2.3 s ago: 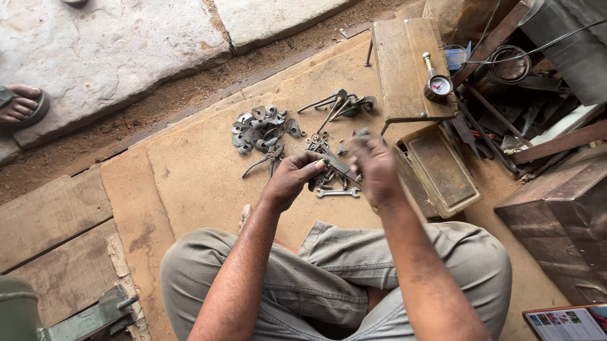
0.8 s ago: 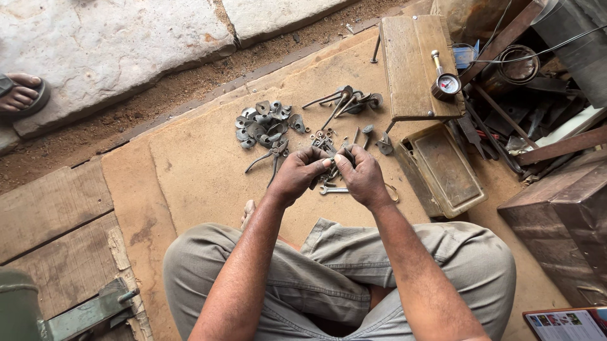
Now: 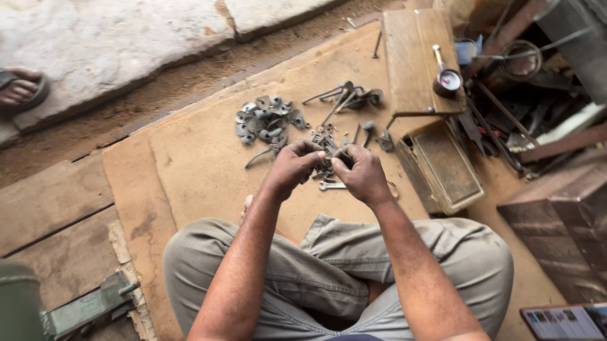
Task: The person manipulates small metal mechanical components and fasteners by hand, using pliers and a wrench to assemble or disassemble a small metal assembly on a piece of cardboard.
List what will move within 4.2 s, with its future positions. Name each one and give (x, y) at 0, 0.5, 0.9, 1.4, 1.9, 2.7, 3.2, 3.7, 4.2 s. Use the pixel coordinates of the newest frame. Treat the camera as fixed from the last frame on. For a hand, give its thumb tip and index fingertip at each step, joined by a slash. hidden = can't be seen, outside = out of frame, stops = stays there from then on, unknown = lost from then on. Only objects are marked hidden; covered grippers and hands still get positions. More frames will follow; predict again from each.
small metal plate with short tube: (325, 157) (327, 153) (325, 153) (314, 153) (278, 141) (282, 140) (285, 138) (270, 133) (277, 128)
thin metal rod with flat end plate: (342, 154) (341, 153) (338, 158) (337, 165) (335, 185) hidden hidden hidden (330, 193)
left hand: (324, 156)/(323, 155) (322, 154)/(322, 153) (322, 152)/(322, 156) (310, 151)/(316, 147) (278, 133)/(280, 125) (279, 132)/(283, 126) (285, 135)/(287, 127) (270, 119)/(269, 120) (272, 119)/(276, 120)
right hand: (335, 161)/(340, 158) (336, 161)/(337, 163) (334, 162)/(335, 163) (343, 165)/(336, 163) (349, 189)/(344, 187) (344, 197)/(342, 195) (332, 195)/(337, 189) (304, 184)/(311, 181) (266, 160)/(273, 159)

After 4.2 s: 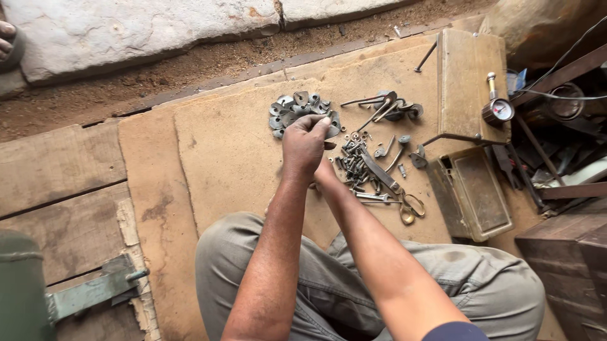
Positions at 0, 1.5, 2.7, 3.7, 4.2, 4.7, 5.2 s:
dark metal pliers: hidden (424, 185) (404, 196) (404, 197) (400, 194) (396, 192) (390, 191)
small metal plate with short tube: (329, 128) (330, 114) (367, 138) (374, 140) (375, 140) (370, 140) (368, 140)
left hand: (326, 118)/(329, 119) (331, 117)/(335, 117) (360, 132)/(371, 133) (365, 135)/(376, 132) (365, 135)/(376, 132) (362, 136)/(368, 135) (359, 137)/(365, 137)
right hand: (295, 156)/(300, 155) (396, 185)/(387, 201) (397, 194)/(393, 215) (401, 195)/(399, 219) (398, 193)/(399, 218) (395, 193)/(394, 217) (393, 196)/(387, 212)

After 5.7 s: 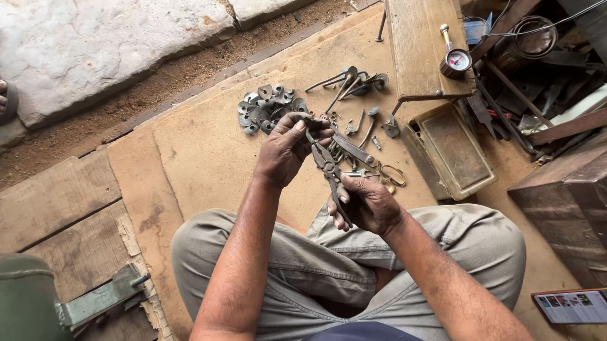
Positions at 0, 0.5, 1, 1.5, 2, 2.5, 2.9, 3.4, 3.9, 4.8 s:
dark metal pliers: (331, 177) (333, 177) (333, 174) (333, 172) (333, 175) (325, 190) stops
small metal plate with short tube: (311, 126) (314, 126) (316, 124) (315, 126) (312, 127) (304, 138) (306, 133) (312, 141) stops
thin metal rod with flat end plate: hidden hidden hidden hidden hidden (349, 182) (349, 182) (350, 180) (354, 143) (338, 145)
left hand: (300, 121)/(308, 118) (302, 123)/(312, 116) (303, 122)/(312, 117) (305, 122)/(310, 119) (304, 122)/(308, 121) (297, 130)/(304, 121) (308, 132)/(306, 130) (320, 141)/(320, 135) stops
right hand: (348, 175)/(346, 197) (351, 173)/(352, 197) (347, 173)/(351, 197) (346, 174)/(349, 193) (344, 178)/(343, 199) (331, 207)/(337, 199) (372, 179)/(361, 176) (354, 181)/(355, 179) (354, 146)/(350, 140) (349, 151)/(346, 143)

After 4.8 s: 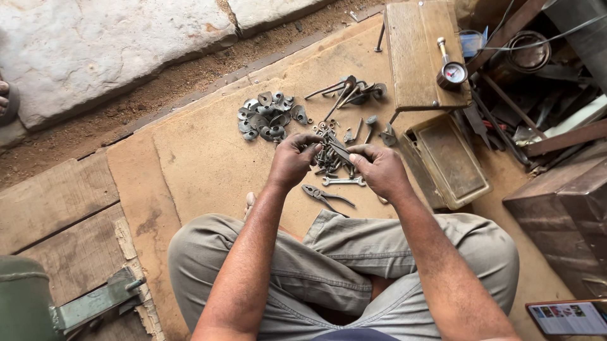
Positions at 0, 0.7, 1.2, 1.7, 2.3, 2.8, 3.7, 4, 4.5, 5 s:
small metal plate with short tube: (316, 144) (319, 147) (322, 149) (321, 149) (318, 150) (316, 152) (317, 145) (318, 146) (326, 155) (325, 156)
left hand: (321, 147)/(323, 141) (326, 152)/(326, 143) (327, 154)/(328, 145) (327, 153)/(327, 145) (323, 155)/(324, 146) (321, 156)/(320, 150) (320, 152)/(321, 145) (322, 153)/(322, 147) (329, 159)/(330, 154) (331, 162)/(332, 156)
right hand: (352, 158)/(349, 151) (350, 163)/(347, 158) (351, 164)/(347, 159) (349, 163)/(347, 156) (346, 165)/(343, 156) (344, 166)/(341, 160) (348, 164)/(347, 165) (351, 162)/(349, 160) (336, 162)/(340, 159) (339, 162)/(344, 159)

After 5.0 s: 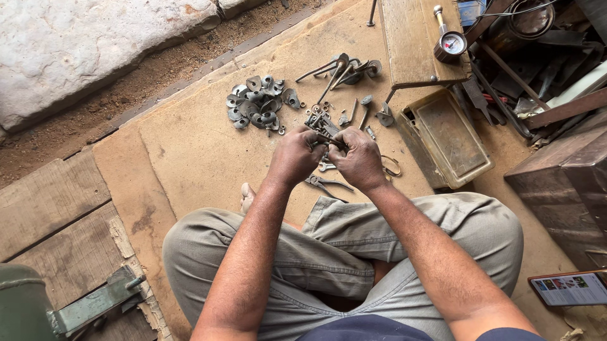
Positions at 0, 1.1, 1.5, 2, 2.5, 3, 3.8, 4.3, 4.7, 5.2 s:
small metal plate with short tube: (318, 141) (319, 138) (313, 138) (293, 126) (296, 125) (319, 136) (310, 132) (300, 125) stops
thin metal rod with flat end plate: (332, 140) (343, 132) (331, 134) (334, 130) (339, 134) (337, 130) (336, 132) (330, 136) stops
left hand: (324, 147)/(324, 141) (329, 142)/(327, 135) (317, 142)/(318, 133) (304, 126)/(301, 118) (304, 127)/(302, 106) (325, 142)/(323, 114) (307, 131)/(315, 122) (300, 125)/(303, 114) (302, 124)/(305, 118) (304, 126)/(306, 120)
right hand: (332, 147)/(337, 144) (335, 144)/(337, 144) (331, 147)/(331, 142) (339, 140)/(333, 124) (346, 139)/(342, 135) (333, 142)/(332, 145) (345, 136)/(340, 134) (341, 143)/(331, 139) stops

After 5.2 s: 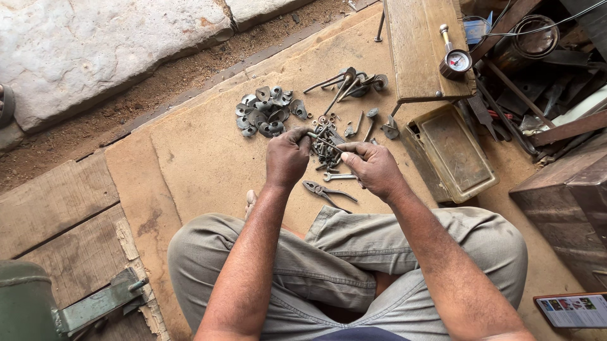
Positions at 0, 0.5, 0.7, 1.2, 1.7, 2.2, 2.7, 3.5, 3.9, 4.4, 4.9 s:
thin metal rod with flat end plate: (334, 147) (334, 148) (333, 147) (331, 148) (329, 147) (335, 143) (334, 150) (334, 150) (332, 148) (330, 147) (347, 134)
right hand: (344, 156)/(337, 149) (344, 156)/(338, 149) (344, 155)/(338, 147) (341, 160)/(335, 147) (342, 160)/(334, 148) (345, 154)/(341, 145) (345, 156)/(336, 151) (344, 156)/(337, 151) (344, 156)/(338, 149) (342, 159)/(335, 146) (353, 148)/(351, 145)

